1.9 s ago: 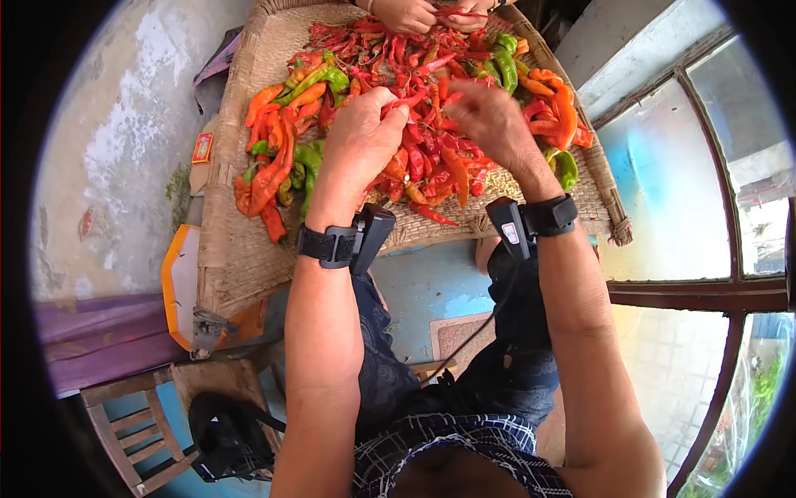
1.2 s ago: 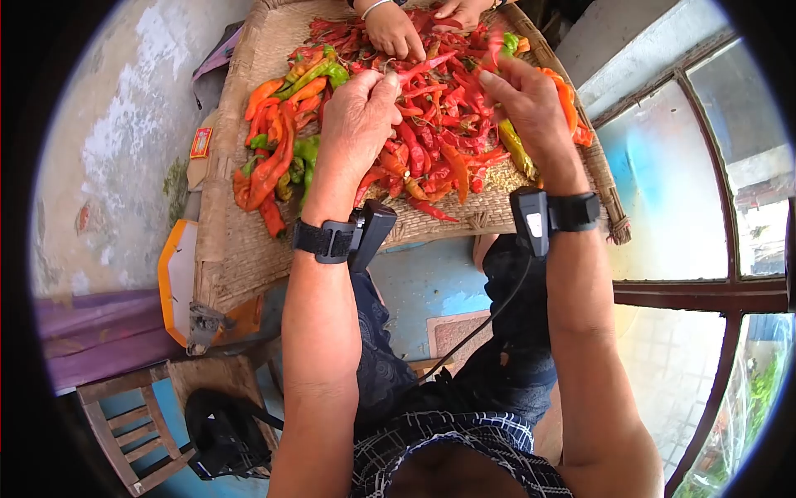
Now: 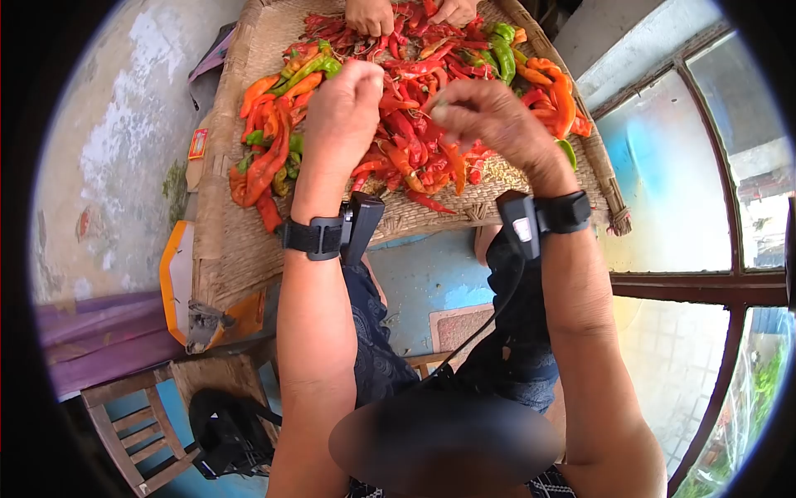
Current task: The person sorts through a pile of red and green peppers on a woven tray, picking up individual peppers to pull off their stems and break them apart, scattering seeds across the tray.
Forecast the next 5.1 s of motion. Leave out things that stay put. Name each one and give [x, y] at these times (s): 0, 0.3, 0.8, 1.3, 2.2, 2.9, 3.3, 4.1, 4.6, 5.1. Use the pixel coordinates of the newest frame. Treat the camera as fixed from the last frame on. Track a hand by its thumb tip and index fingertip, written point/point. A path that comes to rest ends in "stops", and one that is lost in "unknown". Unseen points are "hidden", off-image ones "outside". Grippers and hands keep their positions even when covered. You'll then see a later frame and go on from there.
tapered orange pepper: [454, 162] [454, 162] [493, 153] hidden hidden hidden hidden hidden hidden hidden
left hand: [380, 74]/[383, 77] [382, 146]/[397, 132] [393, 136]/[392, 129] [408, 112]/[411, 108] [428, 126]/[417, 98] [416, 147]/[413, 133] [410, 110]/[404, 105] [405, 117]/[395, 108] [419, 112]/[419, 101] [431, 123]/[434, 113]
right hand: [433, 111]/[433, 118] [466, 62]/[495, 38] [475, 148]/[472, 141] [430, 136]/[429, 109] [451, 91]/[444, 94] [485, 68]/[480, 55] [456, 124]/[453, 103] [477, 97]/[473, 102] [446, 104]/[444, 92] [447, 96]/[434, 107]

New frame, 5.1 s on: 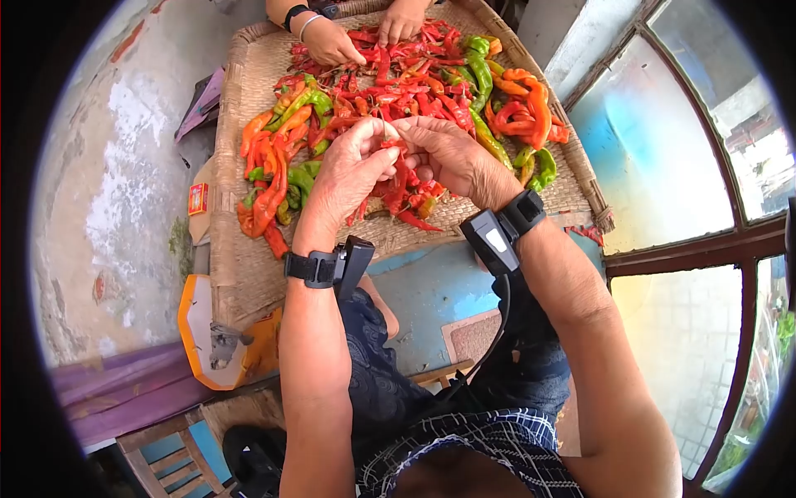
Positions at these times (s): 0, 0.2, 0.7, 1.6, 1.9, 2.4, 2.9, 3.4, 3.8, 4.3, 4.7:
short red pepper with stem: [393, 146] [397, 149] [354, 130] hidden hidden hidden hidden hidden hidden hidden hidden
glossy red pepper: hidden hidden hidden hidden hidden [379, 132] [346, 117] hidden hidden hidden hidden
left hand: [392, 152]/[394, 142] [398, 155]/[397, 151] [366, 127]/[364, 127] [402, 156]/[384, 142] [392, 156]/[381, 144] [364, 146]/[365, 138] [365, 112]/[334, 100] [383, 145]/[374, 131] [412, 163]/[420, 149] [345, 139]/[346, 104] [371, 146]/[366, 140]
right hand: [403, 122]/[394, 135] [398, 128]/[397, 129] [408, 81]/[415, 57] [414, 142]/[414, 138] [434, 116]/[432, 112] [433, 68]/[443, 43] [414, 164]/[432, 160] [431, 125]/[437, 126] [439, 127]/[441, 124] [436, 144]/[444, 133] [442, 143]/[449, 136]

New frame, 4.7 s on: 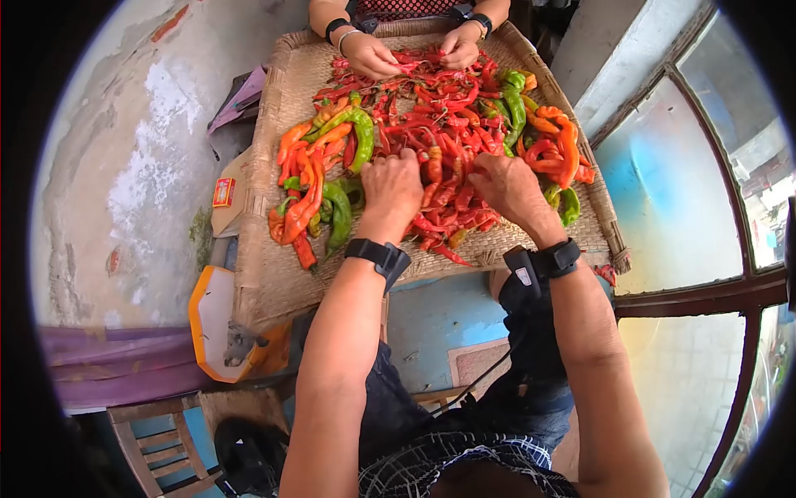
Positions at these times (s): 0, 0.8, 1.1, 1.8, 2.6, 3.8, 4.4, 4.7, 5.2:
plump red pepper: hidden hidden [402, 148] [373, 138] [383, 136] [375, 135] hidden hidden hidden
left hand: [407, 171]/[403, 164] [405, 175]/[407, 168] [376, 141]/[381, 136] [345, 138]/[349, 130] [367, 156]/[359, 143] [356, 154]/[346, 161] [382, 136]/[381, 132] [431, 185]/[440, 175] [413, 163]/[411, 155]
right hand: [476, 177]/[482, 171] [434, 170]/[435, 157] [443, 157]/[446, 154] [499, 78]/[493, 80] [446, 117]/[461, 107] [445, 176]/[444, 155] [438, 177]/[437, 157] [451, 166]/[448, 150] [455, 177]/[451, 170]

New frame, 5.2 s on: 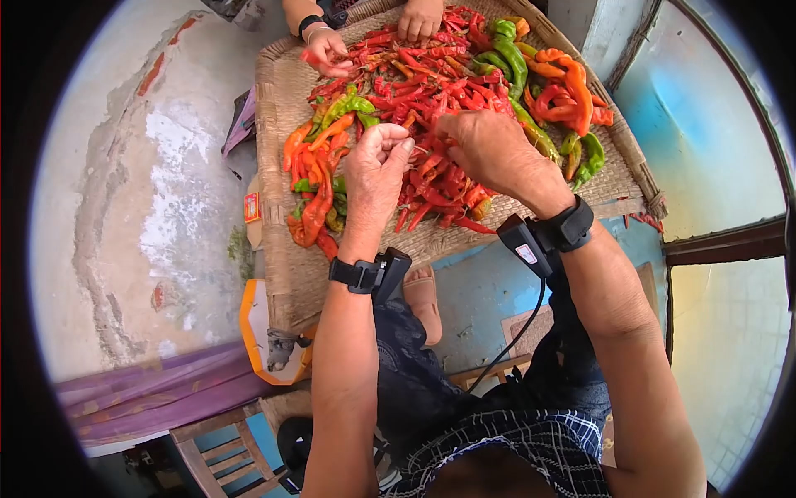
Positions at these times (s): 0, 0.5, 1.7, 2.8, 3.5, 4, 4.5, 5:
curved green pepper: [367, 116] [367, 116] [367, 116] [367, 116] [367, 116] [385, 119] [374, 173] [374, 173]
long yellow-green pepper: [333, 113] [333, 113] [333, 113] [333, 113] [333, 113] [333, 113] [344, 111] [295, 144]
left hand: [409, 142]/[406, 134] [378, 135]/[377, 126] [363, 147]/[359, 138] [368, 145]/[355, 131] [366, 118]/[359, 119] [393, 156]/[380, 134] [338, 119]/[340, 119] [296, 153]/[271, 145]
right hand: [456, 146]/[452, 139] [448, 123]/[458, 125] [425, 150]/[425, 127] [450, 161]/[449, 157] [455, 164]/[450, 158] [456, 168]/[450, 161] [457, 169]/[451, 159] [449, 151]/[441, 141]

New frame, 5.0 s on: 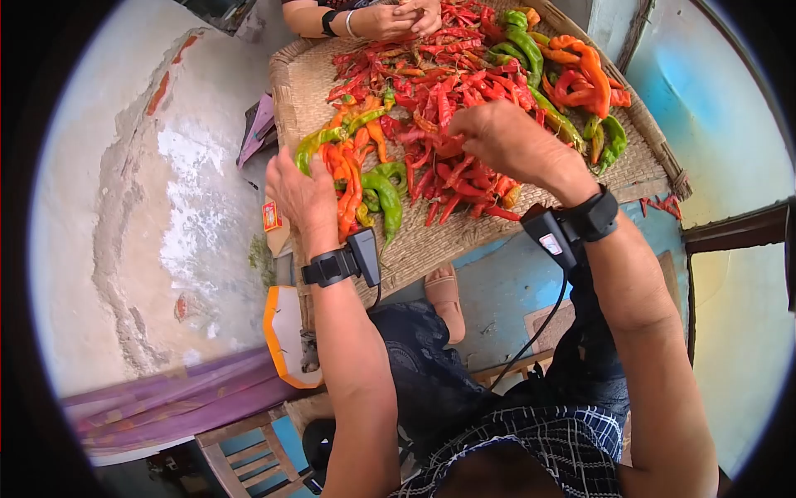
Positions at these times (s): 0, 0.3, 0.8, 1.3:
long yellow-green pepper: [310, 147] [310, 167] stops
wrinkled orange-red pepper: [450, 143] [431, 110] [432, 126] [432, 138]
straight red pepper: hidden hidden [439, 114] [407, 112]
left hand: [311, 157]/[285, 150] [433, 138]/[421, 118] [456, 146]/[445, 140] [400, 133]/[398, 121]
right hand: [468, 143]/[458, 133] [456, 113]/[454, 108] [477, 143]/[481, 133] [475, 147]/[478, 139]

